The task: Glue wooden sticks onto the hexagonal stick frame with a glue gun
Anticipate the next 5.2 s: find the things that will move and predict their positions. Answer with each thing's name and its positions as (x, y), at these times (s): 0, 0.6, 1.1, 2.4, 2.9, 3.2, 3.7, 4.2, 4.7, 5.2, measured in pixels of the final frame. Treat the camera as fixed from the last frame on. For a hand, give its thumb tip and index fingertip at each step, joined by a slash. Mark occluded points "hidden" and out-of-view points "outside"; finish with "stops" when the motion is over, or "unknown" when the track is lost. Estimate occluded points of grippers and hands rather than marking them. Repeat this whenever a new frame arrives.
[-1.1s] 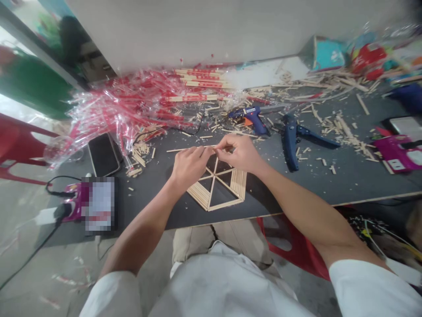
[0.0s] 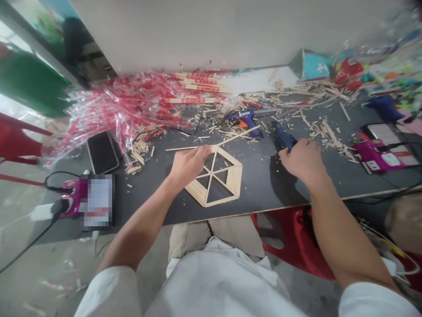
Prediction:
blue-handled cutters: (286, 140) (245, 163) (233, 161) (225, 162) (224, 160) (224, 158) (238, 151) (292, 139) stops
long thin wooden stick: (239, 136) (234, 132) (241, 136) (238, 136) (237, 135) (235, 135) (240, 115) (240, 115) (240, 114) (230, 103)
left hand: (206, 151)/(206, 154) (205, 149)/(205, 153) (213, 153)/(211, 155) (214, 154)/(210, 157) (213, 154)/(210, 156) (212, 152)/(209, 156) (201, 145)/(199, 149) (198, 145)/(200, 147) (198, 144)/(200, 141) (193, 142)/(196, 141)
right hand: (287, 149)/(299, 145) (248, 176)/(246, 171) (235, 174)/(233, 170) (227, 176)/(228, 181) (225, 171)/(233, 181) (224, 170)/(237, 180) (240, 165)/(247, 177) (287, 149)/(310, 147) (239, 123)/(239, 115) (241, 118)/(232, 118)

